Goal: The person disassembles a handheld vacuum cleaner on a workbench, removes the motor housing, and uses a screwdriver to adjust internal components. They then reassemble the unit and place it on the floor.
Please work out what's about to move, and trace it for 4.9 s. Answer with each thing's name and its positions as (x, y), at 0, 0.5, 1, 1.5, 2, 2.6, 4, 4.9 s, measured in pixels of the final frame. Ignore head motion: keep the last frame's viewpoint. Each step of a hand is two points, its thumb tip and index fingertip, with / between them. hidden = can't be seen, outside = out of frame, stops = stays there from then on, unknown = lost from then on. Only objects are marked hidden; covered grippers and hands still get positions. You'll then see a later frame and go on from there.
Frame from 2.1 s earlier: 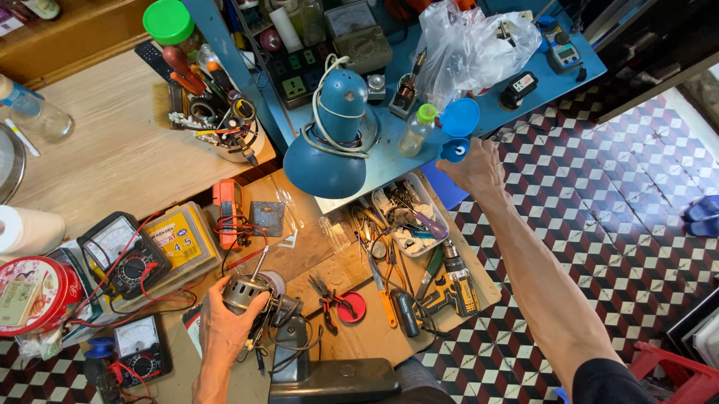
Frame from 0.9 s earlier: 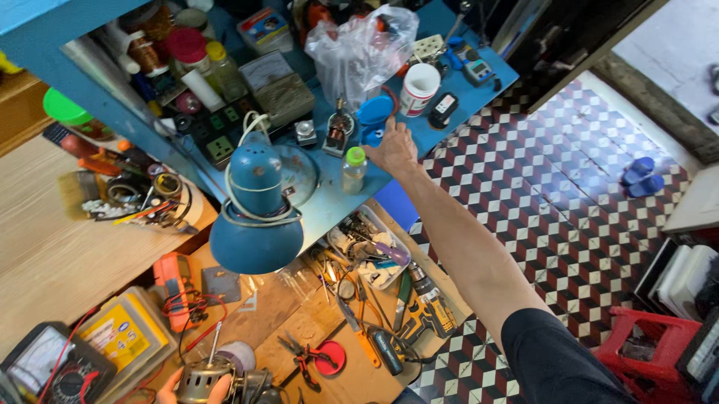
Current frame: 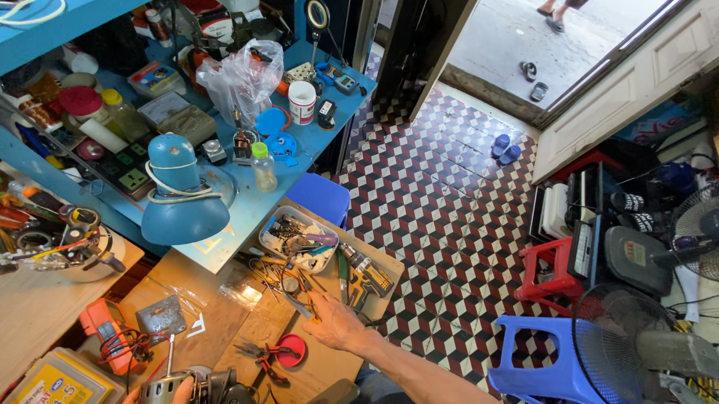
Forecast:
fan motor on dark plastic base: (197, 391) (224, 398) outside outside outside outside (203, 398) (204, 398)
red-handled needle-nose pliers: (262, 357) (262, 357) (238, 357) (213, 323) (217, 336) (220, 336) (212, 339) (212, 339)
left hand: (186, 364)/(142, 375) (181, 367)/(125, 377) (174, 386)/(116, 397) (172, 382)/(115, 394) (169, 383)/(113, 395) (167, 382)/(112, 392) (158, 379)/(104, 392) (164, 381)/outside
right hand: (308, 325)/(312, 293) (282, 314)/(282, 300) (243, 370)/(252, 345) (223, 330)/(214, 333) (224, 346)/(227, 348) (226, 346)/(228, 347) (142, 332)/(161, 331) (126, 340)/(158, 330)

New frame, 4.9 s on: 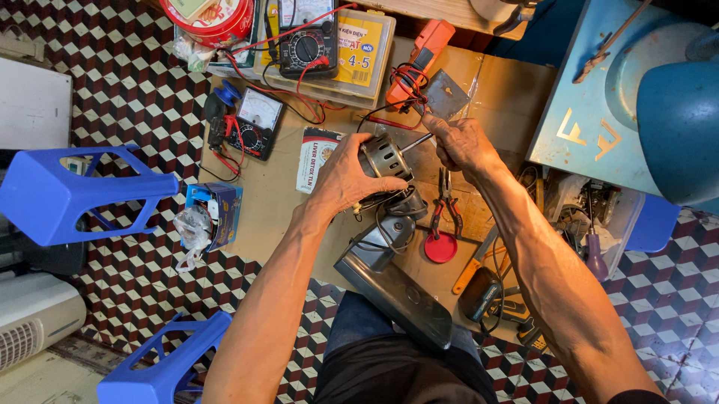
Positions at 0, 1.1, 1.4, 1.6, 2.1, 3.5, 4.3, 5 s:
red-handled needle-nose pliers: (445, 202) (445, 202) (445, 202) (445, 202) (445, 202) (450, 136) (447, 135) (453, 195)
right hand: (427, 118)/(444, 146) (423, 119)/(431, 146) (426, 115)/(434, 141) (426, 115)/(433, 141) (429, 116)/(435, 141) (455, 150)/(458, 117) (445, 158)/(444, 133) (445, 127)/(439, 133)

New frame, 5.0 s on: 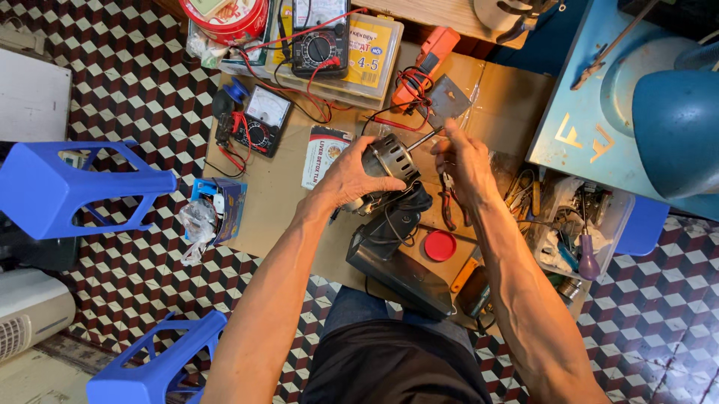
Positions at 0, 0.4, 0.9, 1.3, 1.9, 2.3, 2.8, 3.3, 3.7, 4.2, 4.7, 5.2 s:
fan motor on dark plastic base: (395, 220) (396, 219) (397, 218) (396, 218) (394, 221) (401, 232) (405, 240) (405, 237) (405, 237) (405, 237) (408, 203) (406, 233)
left hand: (399, 189)/(375, 139) (398, 190)/(376, 143) (399, 190)/(377, 142) (398, 190)/(377, 142) (399, 190)/(378, 141) (400, 196)/(380, 145) (401, 193)/(379, 145) (373, 277)/(370, 254) (516, 354)/(566, 346) (254, 199)/(276, 190) (322, 190)/(332, 186) (365, 161)/(357, 179)
right hand: (449, 132)/(442, 139) (434, 124)/(434, 136) (428, 123)/(433, 138) (432, 125)/(430, 138) (431, 127)/(423, 138) (565, 270)/(548, 259) (467, 345)/(463, 341) (497, 260)/(505, 262) (534, 335)/(525, 323) (444, 259)/(440, 254) (415, 204)/(447, 201) (398, 234)/(409, 225)

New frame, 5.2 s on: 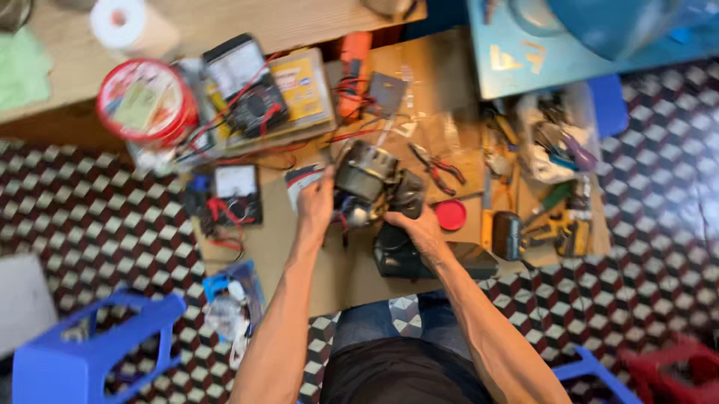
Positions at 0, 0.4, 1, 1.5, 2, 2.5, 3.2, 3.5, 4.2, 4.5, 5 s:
fan motor on dark plastic base: (393, 211) (398, 256) outside outside outside outside outside outside outside outside hidden
left hand: (324, 173)/(327, 193) (301, 187)/(310, 186) (530, 367)/(524, 360) outside outside/(716, 330) outside outside outside outside outside outside
right hand: (387, 216)/(393, 205) (408, 290)/(423, 254) outside outside outside outside outside outside outside outside outside

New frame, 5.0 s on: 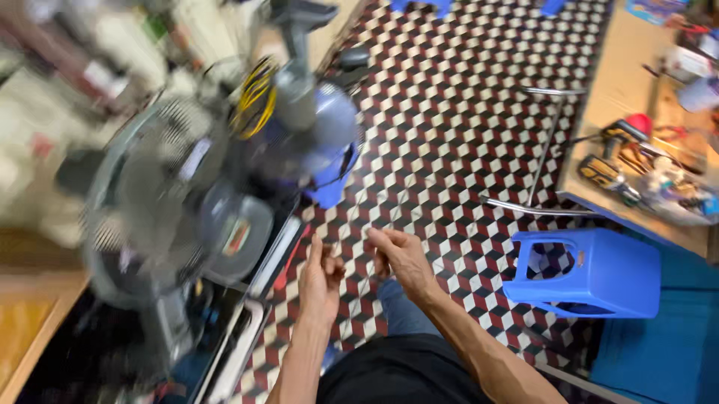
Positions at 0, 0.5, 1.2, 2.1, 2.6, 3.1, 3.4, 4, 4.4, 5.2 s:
white and red Liver Detox box: (689, 62) (689, 62) (689, 62) outside (693, 109) outside outside (717, 144) (704, 152) (699, 168)
tin can stuffed with white scraps: (699, 93) (699, 93) (699, 93) (699, 93) (688, 151) (685, 156) (690, 155) (700, 151) hidden hidden
left hand: (316, 242)/(327, 251) (488, 131)/(522, 138) (573, 90)/(569, 106) (664, 120)/(680, 93) (637, 137)/(667, 112) (665, 108)/(709, 95) (670, 138)/outside (701, 133)/(666, 146) (696, 145)/(677, 156) (704, 151)/(689, 152)
right hand: (372, 232)/(363, 247) (503, 160)/(506, 147) (595, 167)/(587, 177) (711, 142)/(704, 162) (665, 176)/(658, 183) (663, 185)/(643, 191) (681, 207)/(670, 215) (674, 201)/(670, 207) (699, 219)/(695, 226) outside/(714, 238)

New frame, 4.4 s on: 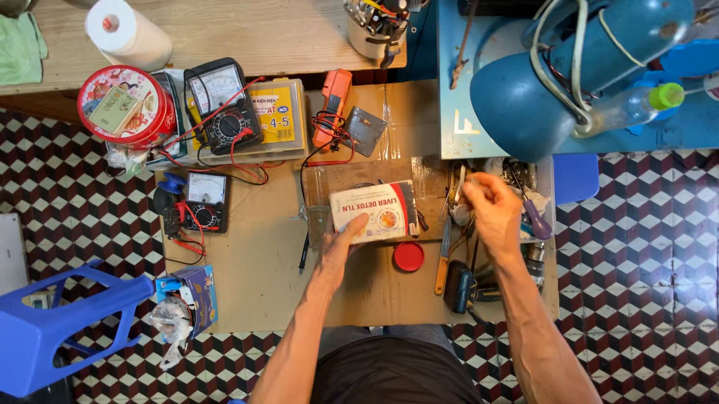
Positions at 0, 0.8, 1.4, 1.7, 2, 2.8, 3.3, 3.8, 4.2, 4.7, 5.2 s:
white and red Liver Detox box: (374, 212) (383, 190) (368, 205) stops
small flat white plastic piece: (462, 180) hidden hidden hidden hidden (527, 158) (496, 184) (498, 184) (494, 183) (494, 188) (504, 222)
left hand: (362, 219)/(357, 206) (359, 200)/(333, 184) (434, 188)/(422, 165) (458, 174)/(449, 163) (464, 192)/(456, 187) (462, 185)/(452, 172) (473, 185)/(472, 169) (473, 185)/(472, 170) (475, 186)/(474, 172) (476, 185)/(475, 173) (466, 199)/(470, 201)
right hand: (467, 184)/(467, 176) (524, 196)/(520, 190) (497, 111)/(508, 92) (508, 129)/(514, 135) (494, 133)/(508, 152) (504, 155)/(502, 155) (486, 183)/(492, 175) (485, 187)/(490, 181) (487, 190)/(490, 182) (487, 191)/(490, 186) (475, 219)/(466, 220)

